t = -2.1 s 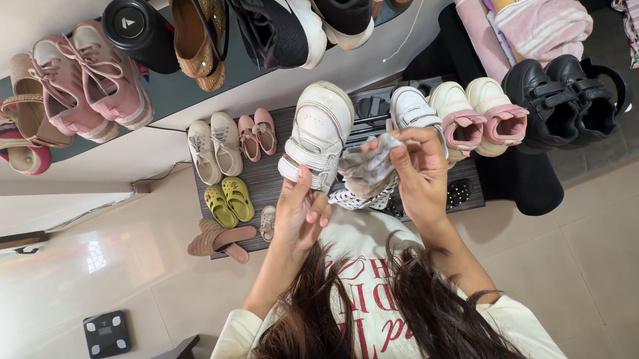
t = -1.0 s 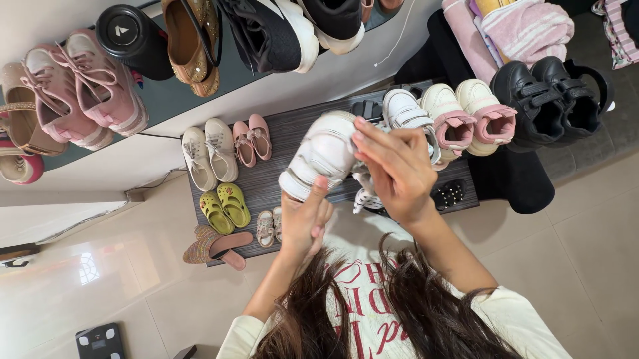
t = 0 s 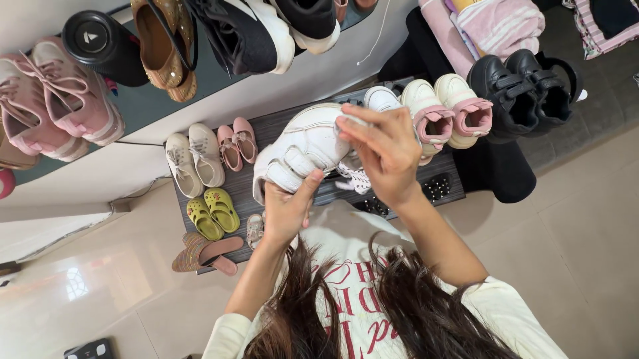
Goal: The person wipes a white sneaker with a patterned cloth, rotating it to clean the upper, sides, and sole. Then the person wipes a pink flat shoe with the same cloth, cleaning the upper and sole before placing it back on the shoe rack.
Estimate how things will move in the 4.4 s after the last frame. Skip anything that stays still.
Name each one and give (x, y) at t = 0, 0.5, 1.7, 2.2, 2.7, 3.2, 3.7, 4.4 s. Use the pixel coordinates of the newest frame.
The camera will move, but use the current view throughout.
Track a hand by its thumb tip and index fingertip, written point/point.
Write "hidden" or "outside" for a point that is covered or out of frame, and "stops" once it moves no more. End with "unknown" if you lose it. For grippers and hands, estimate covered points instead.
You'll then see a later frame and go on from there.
white velcro sneaker: (303, 152) (317, 143) (313, 137) (301, 125) (308, 143) (310, 146) (305, 150) (298, 154)
white patterned cloth: (353, 175) (354, 181) (354, 161) (341, 164) (335, 164) (347, 166) (353, 161) (351, 151)
left hand: (319, 171)/(319, 178) (313, 161)/(320, 163) (293, 157)/(313, 159) (294, 148)/(305, 141) (306, 157)/(318, 155) (337, 162)/(344, 171) (338, 168)/(338, 166) (316, 179)/(318, 161)
right hand: (347, 135)/(343, 121) (345, 147)/(350, 129) (345, 120)/(349, 105) (349, 148)/(349, 137) (335, 135)/(330, 122) (346, 125)/(348, 112) (358, 128)/(363, 112) (316, 189)/(298, 178)

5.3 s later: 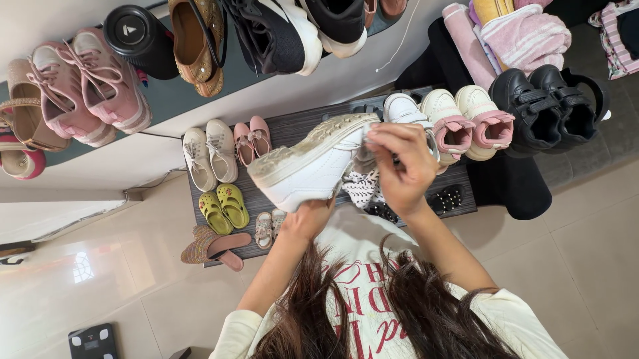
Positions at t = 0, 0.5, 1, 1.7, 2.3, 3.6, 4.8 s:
white velcro sneaker: (312, 162) (333, 143) (329, 145) (329, 146) (337, 148) (317, 143) (323, 126)
white patterned cloth: (361, 175) (359, 178) (355, 179) (375, 160) (384, 166) (354, 167) (368, 177)
left hand: (338, 189)/(333, 173) (325, 163)/(330, 157) (332, 181)/(332, 166) (329, 185)/(335, 186) (328, 184)/(334, 191) (308, 161)/(314, 159) (317, 148)/(320, 160)
right hand: (369, 142)/(374, 136) (353, 140)/(353, 130) (342, 134)/(343, 124) (322, 168)/(314, 158) (331, 166)/(323, 156) (344, 129)/(351, 119) (343, 203)/(326, 190)

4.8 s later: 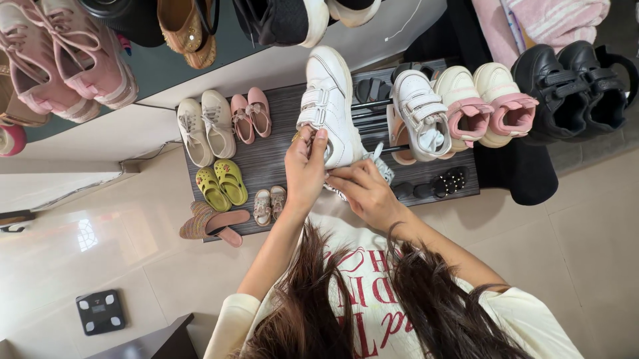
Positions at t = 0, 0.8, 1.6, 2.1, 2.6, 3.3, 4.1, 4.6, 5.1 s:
white velcro sneaker: (329, 108) (330, 114) (335, 125) (340, 119) (337, 120) (333, 122) (342, 120) (336, 115) (346, 127)
white patterned cloth: (373, 166) (369, 165) (358, 168) (358, 170) (356, 172) (377, 171) (392, 145) (406, 159) (376, 157)
left hand: (321, 131)/(323, 144) (318, 132)/(320, 144) (345, 152)/(320, 163) (342, 143)/(321, 156) (341, 146)/(315, 155) (340, 145)/(313, 150) (348, 150)/(325, 153) (343, 145)/(325, 146) (344, 163)/(338, 157)
right hand: (345, 191)/(328, 177) (345, 197)/(330, 190) (364, 120)/(364, 107) (364, 137)/(354, 122) (358, 133)/(351, 117) (412, 138)/(393, 145) (394, 83)/(402, 66) (369, 131)/(370, 103) (400, 131)/(401, 119)

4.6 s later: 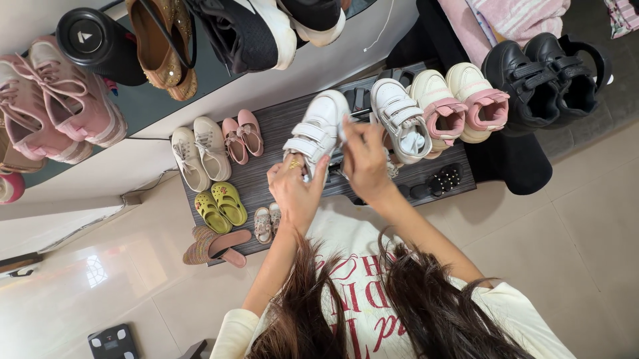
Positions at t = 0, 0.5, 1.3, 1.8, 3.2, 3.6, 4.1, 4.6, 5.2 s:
white velcro sneaker: (316, 133) (327, 143) (322, 151) (321, 160) (319, 159) (303, 142) (312, 151) (315, 158) (305, 137)
white patterned cloth: (387, 168) (358, 169) (364, 175) (361, 165) (351, 168) (325, 191) (333, 178) (345, 193) (346, 194)
left hand: (326, 160)/(310, 163) (330, 177)/(323, 172) (319, 183)/(316, 174) (315, 194)/(314, 185) (301, 185)/(309, 159) (310, 171)/(299, 154) (317, 182)/(307, 166) (324, 186)/(308, 185) (320, 185)/(316, 178)
right hand: (349, 144)/(346, 118) (378, 142)/(378, 129) (382, 161)/(379, 148) (365, 151)/(360, 130) (339, 168)/(337, 149) (322, 190)/(315, 169) (332, 166)/(323, 144) (362, 191)/(344, 179) (351, 203)/(336, 192)

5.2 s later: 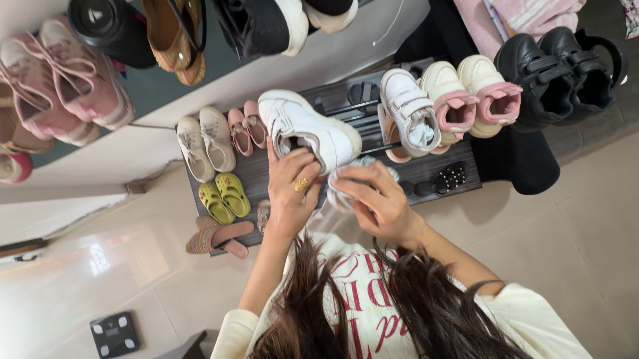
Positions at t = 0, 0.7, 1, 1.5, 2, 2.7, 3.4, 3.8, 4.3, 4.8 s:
white velcro sneaker: (309, 130) (367, 131) (365, 123) (373, 118) (372, 124) stops
white patterned cloth: (349, 184) (425, 183) (406, 176) (411, 177) (406, 194) (330, 243) (267, 215) (265, 181) (267, 179) (272, 182)
pink flat shoe with bow: (256, 125) (256, 125) (256, 125) (256, 125) (256, 125) (256, 125) (256, 125) (256, 125) (256, 125) (263, 152)
left hand: (323, 176)/(320, 169) (376, 181)/(384, 176) (371, 168)/(379, 161) (378, 165)/(388, 153) (400, 193)/(396, 163) (309, 231)/(307, 236) (235, 210)/(239, 208) (244, 185)/(245, 186) (268, 154)/(258, 140) (258, 171)/(260, 169)
right hand: (355, 194)/(340, 182) (418, 155)/(424, 143) (418, 152)/(425, 145) (413, 154)/(420, 146) (423, 190)/(425, 175) (341, 217)/(335, 217) (288, 206)/(281, 204) (279, 174)/(274, 169) (276, 176)/(274, 176) (278, 180)/(277, 183)

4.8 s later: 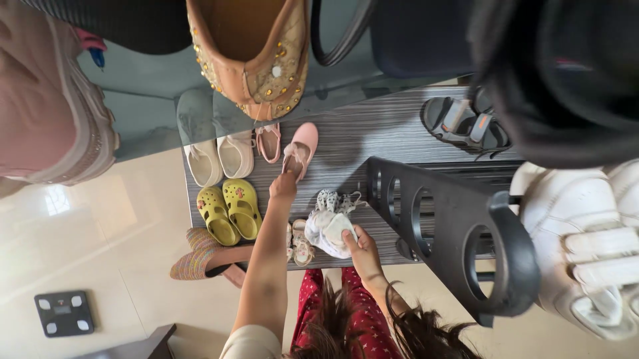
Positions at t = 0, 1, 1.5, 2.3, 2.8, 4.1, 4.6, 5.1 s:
white patterned cloth: (332, 227) outside outside outside outside outside outside outside
pink flat shoe with bow: (300, 152) outside outside outside outside outside outside outside
left hand: (290, 179)/(292, 174) outside outside outside outside outside outside outside
right hand: (344, 229)/(337, 228) outside outside outside outside outside outside outside

